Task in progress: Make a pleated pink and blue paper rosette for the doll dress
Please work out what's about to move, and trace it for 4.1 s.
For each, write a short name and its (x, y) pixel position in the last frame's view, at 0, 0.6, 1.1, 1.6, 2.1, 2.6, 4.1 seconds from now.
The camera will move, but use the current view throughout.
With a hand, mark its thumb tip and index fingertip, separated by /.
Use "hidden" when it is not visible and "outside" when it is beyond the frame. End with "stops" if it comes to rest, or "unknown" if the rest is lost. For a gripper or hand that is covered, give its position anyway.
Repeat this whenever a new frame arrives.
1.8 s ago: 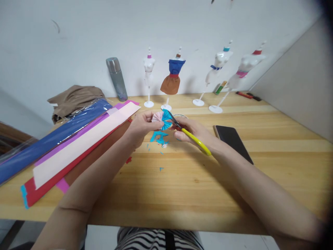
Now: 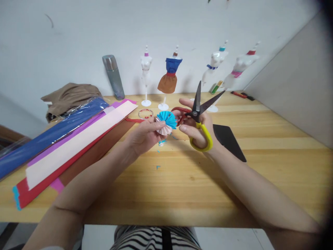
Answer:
pink and blue pleated paper rosette: (166, 123) (165, 123) (164, 126) (171, 124) (166, 135) (163, 130) (158, 127)
scissors with red and yellow handles: (197, 118) (193, 125) (186, 131) (197, 117) (189, 121) (188, 122) (179, 132)
left hand: (171, 121)/(169, 120) (168, 121)/(164, 122) (167, 122)/(167, 122) (163, 116)/(165, 120) (174, 131)/(174, 131) (168, 124)/(168, 127) (164, 121)/(163, 121)
right hand: (177, 127)/(175, 100) (175, 134)/(173, 99) (168, 134)/(174, 108) (177, 119)/(180, 105) (172, 128)/(172, 113) (175, 130)/(172, 112) (167, 141)/(164, 124)

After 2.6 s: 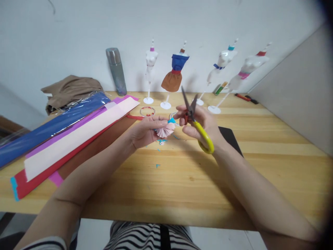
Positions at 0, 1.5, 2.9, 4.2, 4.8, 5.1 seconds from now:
scissors with red and yellow handles: (193, 122) (181, 131) (185, 124) (190, 125) (194, 124) (191, 125)
left hand: (171, 123)/(170, 126) (168, 120)/(166, 120) (163, 136)/(168, 107) (173, 129)/(170, 132) (174, 133)/(171, 136) (169, 125)/(165, 129)
right hand: (179, 129)/(176, 111) (169, 140)/(167, 123) (166, 129)/(176, 122) (170, 134)/(173, 113) (173, 128)/(175, 111) (181, 140)/(173, 118)

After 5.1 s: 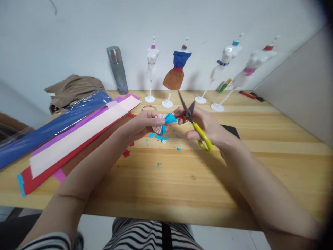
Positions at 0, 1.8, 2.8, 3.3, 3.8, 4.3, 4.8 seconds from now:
pink and blue pleated paper rosette: (163, 123) (161, 125) (157, 117) (165, 123) (167, 129) (166, 124) (165, 132)
scissors with red and yellow handles: (192, 122) (188, 132) (179, 151) (176, 158) stops
left hand: (170, 123)/(166, 128) (168, 125)/(169, 127) (164, 122)/(160, 116) (172, 121)/(167, 123) (172, 132)/(169, 129) (173, 126)/(168, 124) (173, 137)/(167, 131)
right hand: (182, 138)/(174, 116) (176, 142)/(170, 131) unknown

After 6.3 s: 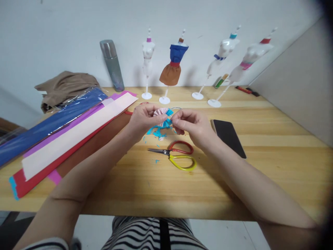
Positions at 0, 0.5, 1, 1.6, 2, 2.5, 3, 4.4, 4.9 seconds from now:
pink and blue pleated paper rosette: (163, 118) (165, 125) (153, 137) (152, 153) (163, 116) (159, 120) (160, 125) (153, 115) (155, 117)
left hand: (171, 120)/(166, 115) (172, 129)/(168, 121) (155, 135)/(154, 135) (156, 153)/(152, 149) (171, 116)/(164, 118) (168, 117)/(162, 119) (168, 125)/(159, 125) (157, 111)/(154, 115) (160, 113)/(153, 117)
right hand: (168, 123)/(174, 125) (165, 125)/(175, 129) (163, 135)/(164, 138) (159, 157)/(162, 163) (178, 119)/(185, 127) (166, 128)/(172, 132) (174, 124)/(179, 131) (167, 120)/(172, 126) (168, 119)/(172, 127)

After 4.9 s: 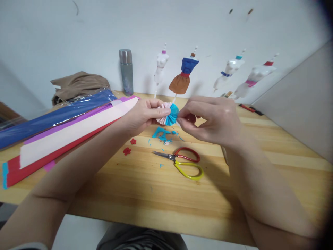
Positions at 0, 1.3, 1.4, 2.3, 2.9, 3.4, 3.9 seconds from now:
pink and blue pleated paper rosette: (168, 114) (171, 127) (167, 126) (179, 95) (171, 104) (159, 119) (156, 121)
left hand: (173, 111)/(166, 114) (170, 109)/(168, 121) (167, 109)/(168, 121) (166, 123)/(166, 125) (163, 118)/(162, 121) (163, 107)/(162, 120) (165, 118)/(161, 119)
right hand: (182, 116)/(185, 124) (176, 115)/(176, 123) (176, 114)/(176, 124) (187, 102)/(186, 108) (183, 109)/(178, 115) (169, 115)/(168, 121) (167, 116)/(166, 121)

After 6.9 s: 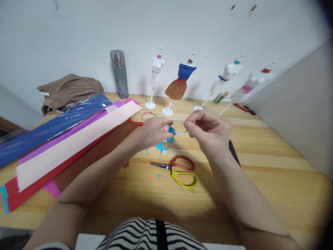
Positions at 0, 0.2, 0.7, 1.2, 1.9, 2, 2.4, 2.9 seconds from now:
pink and blue pleated paper rosette: (168, 132) (169, 128) (167, 123) (169, 125) (169, 126) (169, 125) (167, 123) (167, 122)
left hand: (172, 135)/(174, 130) (175, 129)/(177, 119) (176, 124)/(176, 113) (178, 128)/(178, 114) (177, 130)/(179, 114) (178, 129)/(178, 113) (176, 125)/(175, 111) (174, 122)/(176, 111)
right hand: (183, 123)/(187, 128) (194, 117)/(200, 119) (181, 128)/(182, 132) (181, 128)/(183, 137) (180, 131)/(185, 140) (179, 132)/(183, 140) (183, 131)/(188, 139) (178, 135)/(184, 142)

